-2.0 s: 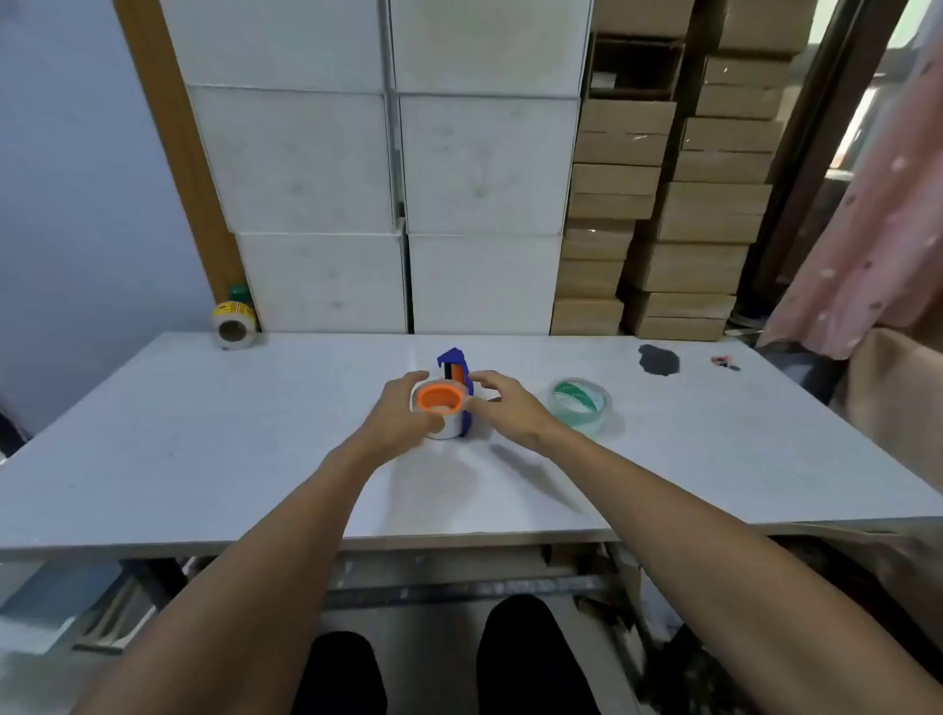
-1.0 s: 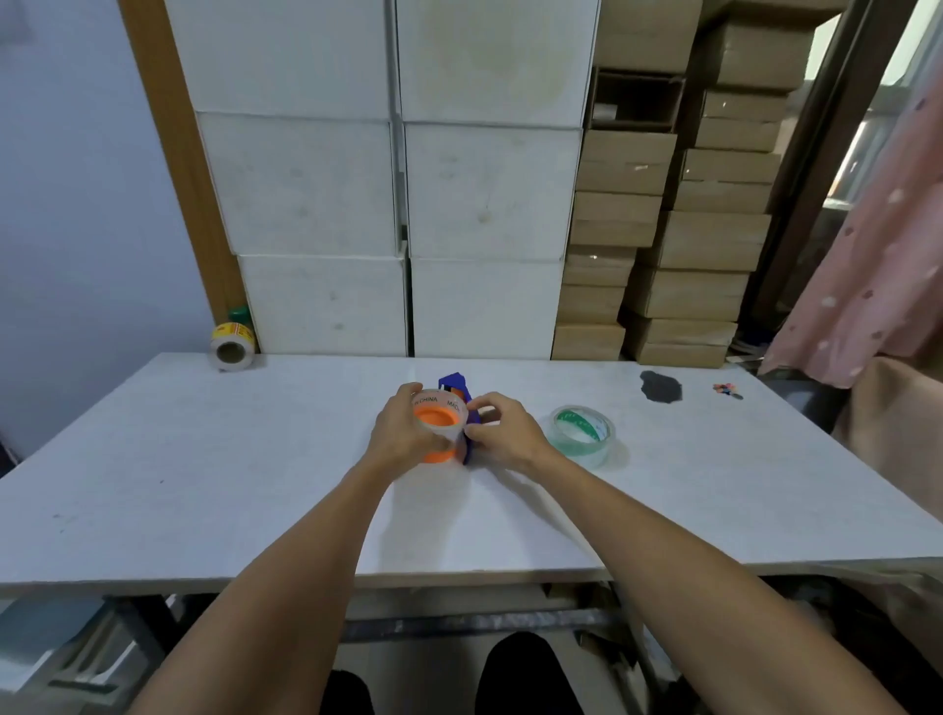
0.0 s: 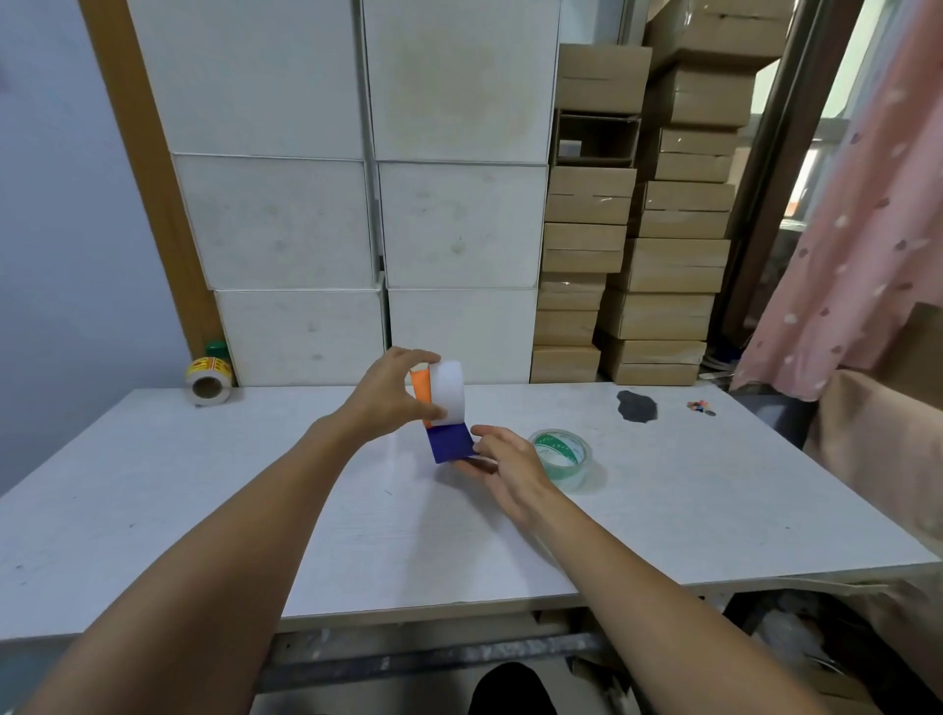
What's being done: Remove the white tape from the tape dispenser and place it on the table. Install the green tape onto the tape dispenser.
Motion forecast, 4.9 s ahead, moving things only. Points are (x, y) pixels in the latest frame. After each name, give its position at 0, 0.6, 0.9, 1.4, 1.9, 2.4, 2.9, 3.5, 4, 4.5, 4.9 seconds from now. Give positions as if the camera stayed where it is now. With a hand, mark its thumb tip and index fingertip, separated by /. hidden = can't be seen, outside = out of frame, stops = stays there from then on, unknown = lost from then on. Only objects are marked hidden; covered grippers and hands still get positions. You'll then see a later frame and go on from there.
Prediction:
orange and blue tape dispenser: (442, 420) (435, 415) (451, 406) (451, 396) (445, 385) (453, 395) (448, 383) (450, 376) (454, 380) (448, 383) (445, 391)
white tape roll: (446, 392) (437, 384) (450, 371) (458, 363) (570, 379) (637, 454) (650, 459) stops
green tape roll: (560, 458) (560, 458) (560, 458) (560, 458) (560, 458) (560, 458) (560, 458) (560, 458) (560, 458) (552, 455) (530, 401)
left hand: (443, 412)/(436, 358) (434, 403)/(423, 355) (446, 396)/(433, 345) (448, 372)/(431, 315) (446, 372)/(432, 319) (453, 379)/(441, 327) (449, 369)/(439, 321) (461, 349)/(444, 326) (452, 355)/(437, 329) (443, 358)/(430, 334) (442, 368)/(427, 336)
right hand: (475, 450)/(470, 435) (461, 443)/(461, 435) (473, 362)/(471, 374) (458, 337)/(461, 353) (554, 370)/(581, 359) (607, 466)/(648, 438) (467, 332)/(464, 350) (458, 332)/(454, 345) (499, 336)/(493, 358) (517, 461)/(558, 422) (510, 399)/(541, 368)

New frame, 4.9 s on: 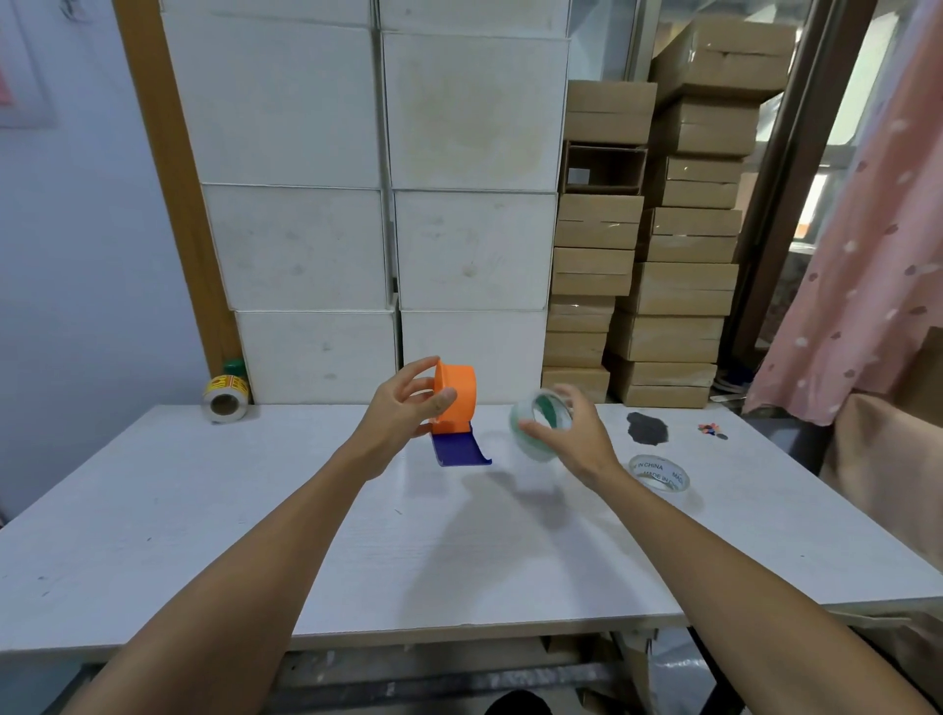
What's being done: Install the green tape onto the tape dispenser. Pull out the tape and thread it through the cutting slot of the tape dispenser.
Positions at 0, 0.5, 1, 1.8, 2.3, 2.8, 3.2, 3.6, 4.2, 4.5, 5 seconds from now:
orange and blue tape dispenser: (455, 411) (465, 417) (475, 422) (468, 420) (467, 420) (482, 420) (484, 420) (478, 422) (457, 429) (462, 430) (476, 423)
green tape roll: (539, 423) (493, 393) (482, 389) (469, 386) (466, 384) (477, 391) (478, 400) (471, 403) (452, 412) stops
left hand: (453, 389)/(439, 357) (461, 398)/(449, 362) (464, 389)/(465, 359) (481, 395)/(479, 371) (476, 394)/(474, 379) (486, 404)/(485, 392) (488, 418)/(486, 402) (483, 415)/(475, 406) (467, 413)/(468, 405) (460, 410)/(464, 414) (477, 428)/(470, 409)
right hand: (519, 419)/(550, 389) (495, 369)/(504, 361) (486, 365)/(481, 370) (488, 363)/(475, 370) (498, 367)/(477, 382) (515, 389)/(493, 415) (504, 394)/(480, 411) (508, 363)/(498, 361) (463, 377)/(465, 383) (464, 374)/(469, 380) (490, 352)/(497, 365)

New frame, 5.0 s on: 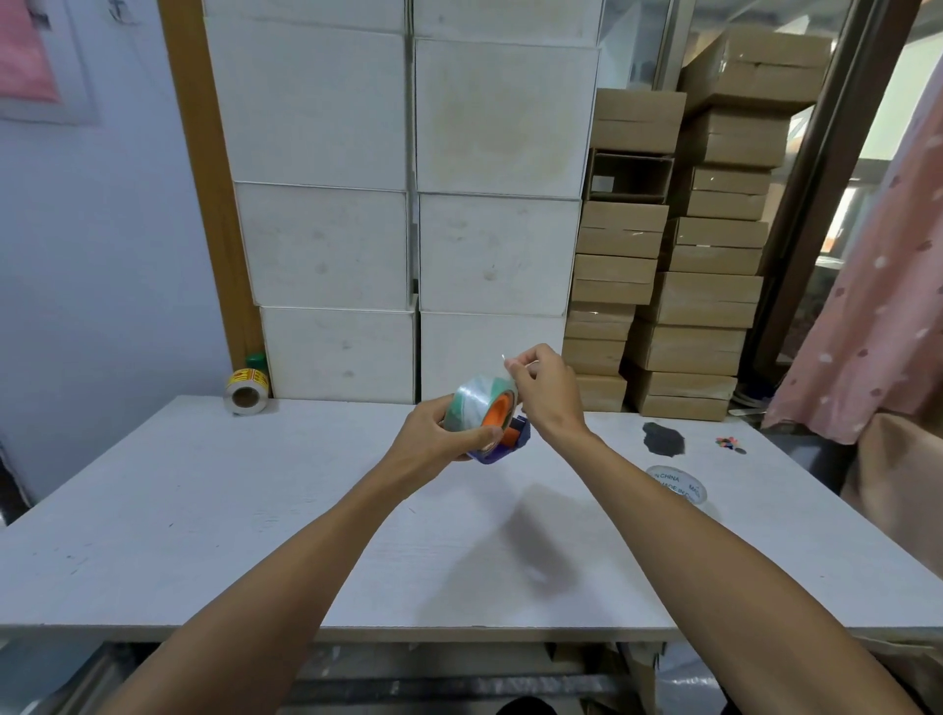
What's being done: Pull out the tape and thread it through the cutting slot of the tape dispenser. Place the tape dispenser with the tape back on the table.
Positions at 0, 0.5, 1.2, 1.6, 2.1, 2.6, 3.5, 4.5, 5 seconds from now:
orange and blue tape dispenser: (495, 426) (497, 435) (482, 419) (476, 415) (468, 400) (475, 406) (479, 409) (469, 406) (479, 396)
green tape roll: (482, 414) (480, 420) (466, 405) (460, 401) (454, 384) (462, 389) (466, 394) (455, 394) (460, 383)
left hand: (496, 431)/(489, 412) (496, 439)/(485, 416) (472, 423)/(469, 397) (463, 405)/(465, 389) (459, 376)/(459, 365) (472, 381)/(468, 368) (474, 376)/(474, 372) (458, 373)/(460, 368) (462, 365)/(465, 359)
right hand: (511, 356)/(517, 369) (538, 335)/(539, 346) (579, 338)/(577, 354) (589, 345)/(586, 357) (600, 343)/(600, 357) (607, 347)/(605, 360) (582, 397)/(579, 408) (497, 457)/(492, 462) (480, 406)/(467, 414)

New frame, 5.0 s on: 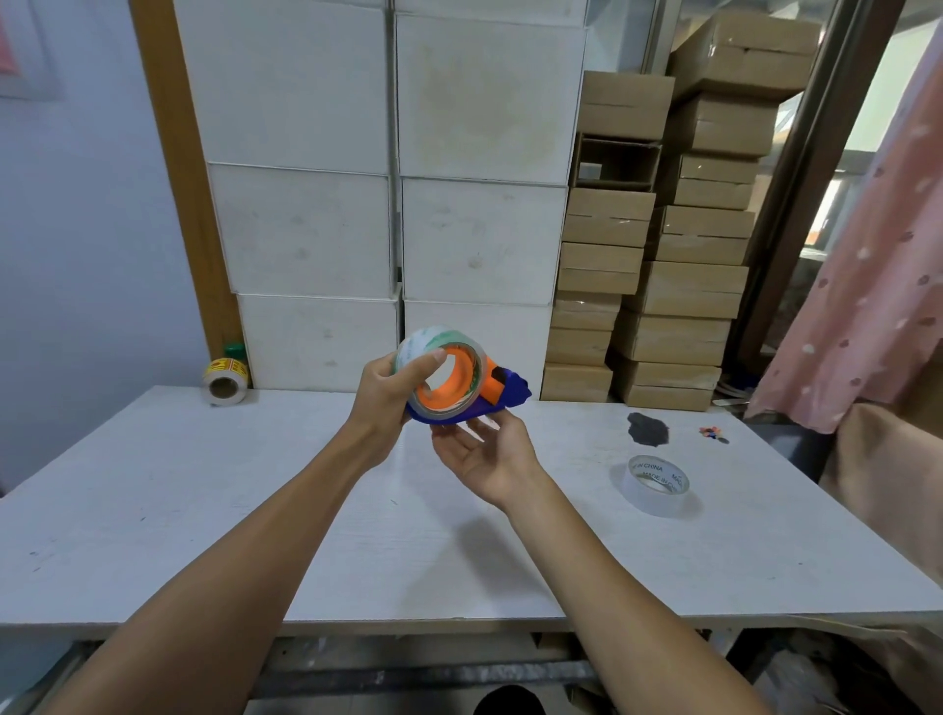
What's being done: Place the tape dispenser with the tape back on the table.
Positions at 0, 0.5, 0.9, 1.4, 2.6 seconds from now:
orange and blue tape dispenser: (460, 386) (484, 371) (480, 389) (489, 395) (469, 361)
green tape roll: (441, 373) (462, 366) (460, 391) (474, 405) (454, 374)
left hand: (441, 354)/(446, 348) (451, 341)/(461, 349) (424, 357)/(446, 378) (460, 397)/(458, 408) (440, 360)/(446, 369)
right hand: (461, 396)/(449, 404) (505, 366)/(461, 364) (520, 378)/(488, 387) (515, 379)/(493, 386) (487, 346)/(474, 358)

